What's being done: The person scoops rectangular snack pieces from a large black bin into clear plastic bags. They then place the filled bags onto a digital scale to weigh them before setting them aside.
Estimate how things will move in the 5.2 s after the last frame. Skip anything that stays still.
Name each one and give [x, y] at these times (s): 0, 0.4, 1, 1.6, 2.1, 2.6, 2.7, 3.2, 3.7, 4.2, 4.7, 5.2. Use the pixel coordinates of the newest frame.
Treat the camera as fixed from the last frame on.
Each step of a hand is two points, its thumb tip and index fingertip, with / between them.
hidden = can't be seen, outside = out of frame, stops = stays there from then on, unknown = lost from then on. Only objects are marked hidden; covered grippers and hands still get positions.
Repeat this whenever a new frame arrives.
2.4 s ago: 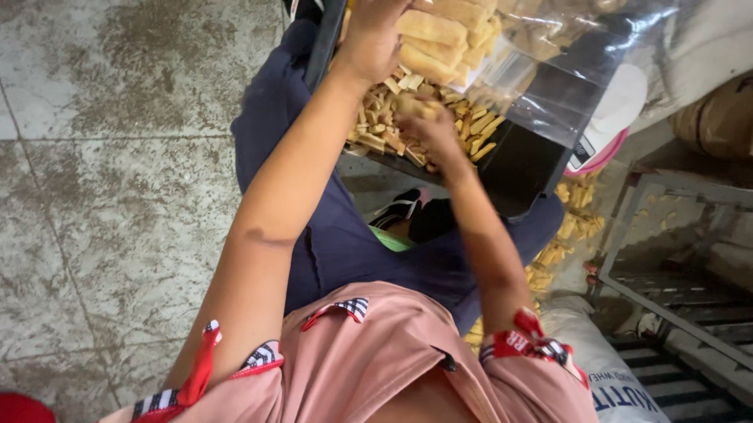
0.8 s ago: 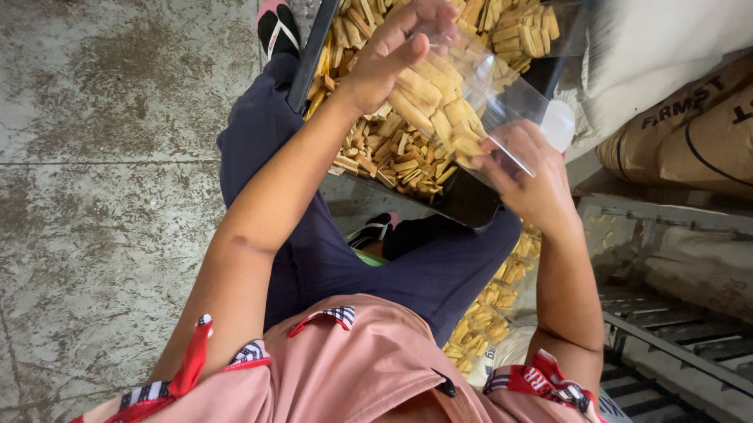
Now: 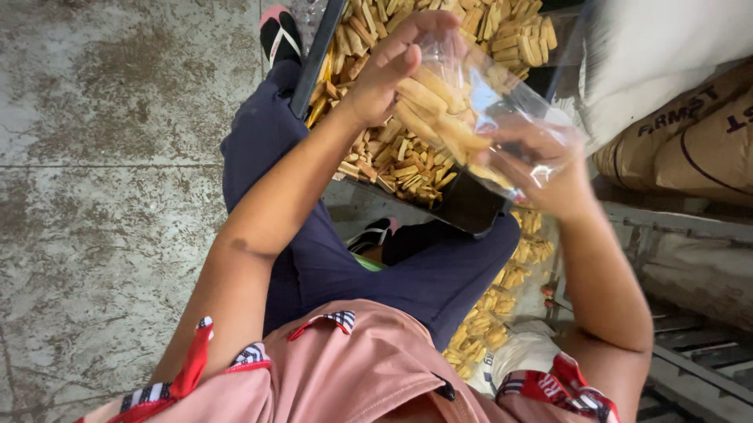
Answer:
clear plastic bag of snacks: [482, 115] [484, 125] [483, 130] [480, 105] [487, 113] [494, 133] [496, 134] [498, 141] [487, 119] [479, 113] [482, 119] [488, 143]
handful of rectangular snack pieces: [471, 143] [468, 145] [463, 145] [467, 126] [474, 139] [481, 147] [484, 148] [478, 153] [483, 139] [478, 137] [475, 139] [461, 149]
left hand: [418, 60]/[458, 27] [424, 76]/[471, 41] [420, 75]/[465, 41] [392, 51]/[436, 7] [407, 94]/[437, 22] [417, 116]/[451, 43] [421, 118]/[454, 49] [434, 128]/[465, 63] [420, 88]/[446, 36] [407, 74]/[441, 25] [413, 74]/[452, 29] [431, 100]/[470, 59]
right hand: [484, 156]/[484, 137] [455, 168]/[447, 147] [441, 142]/[444, 131] [484, 149]/[500, 131] [504, 136]/[528, 122] [503, 134]/[503, 116] [517, 126]/[514, 112] [494, 141]/[501, 111] [511, 110]/[514, 92] [510, 166]/[522, 146] [519, 129]/[509, 118] [481, 140]/[458, 112]

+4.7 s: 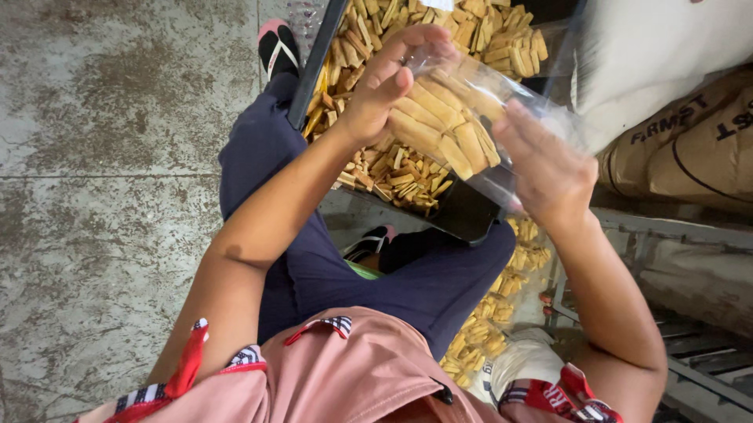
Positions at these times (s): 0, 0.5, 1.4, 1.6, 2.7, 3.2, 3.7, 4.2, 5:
clear plastic bag of snacks: [476, 123] [483, 147] [476, 132] [479, 130] [477, 142] [478, 153] [468, 140] [479, 135] [458, 82]
handful of rectangular snack pieces: [471, 143] [457, 153] [461, 143] [469, 141] [459, 144] [444, 142] [445, 135] [449, 130] hidden
left hand: [408, 81]/[445, 37] [426, 105]/[464, 66] [410, 87]/[445, 51] [408, 84]/[449, 48] [413, 95]/[449, 59] [420, 110]/[463, 72] [409, 93]/[449, 57] [417, 92]/[452, 56] [367, 49]/[383, 52]
right hand: [513, 133]/[503, 122] [476, 144]/[453, 117] [482, 151]/[499, 141] [493, 143]/[507, 134] [482, 161]/[477, 134] [454, 161]/[445, 143] [462, 178]/[459, 159] [493, 120]/[488, 105] [498, 127]/[493, 116]

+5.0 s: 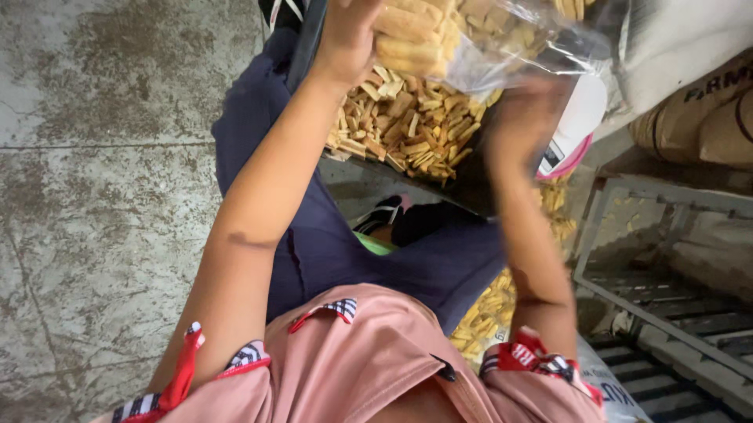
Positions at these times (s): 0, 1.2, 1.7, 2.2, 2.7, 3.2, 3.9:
clear plastic bag of snacks: [485, 38] [488, 58] [484, 113] [483, 115] [488, 118] [502, 124] [496, 128]
stack of rectangular snack pieces: hidden [506, 142] [481, 109] [460, 80] [455, 76] [467, 83] [460, 81]
left hand: outside outside [430, 51]/[473, 18] [442, 73]/[481, 35] [458, 77]/[481, 41] [451, 96]/[490, 34] [457, 123]/[490, 44]
right hand: [527, 93]/[522, 79] [522, 152]/[536, 133] [509, 124]/[501, 86] [480, 111]/[480, 110] [475, 109]/[474, 113] [514, 128]/[509, 121] [470, 132]/[473, 134]

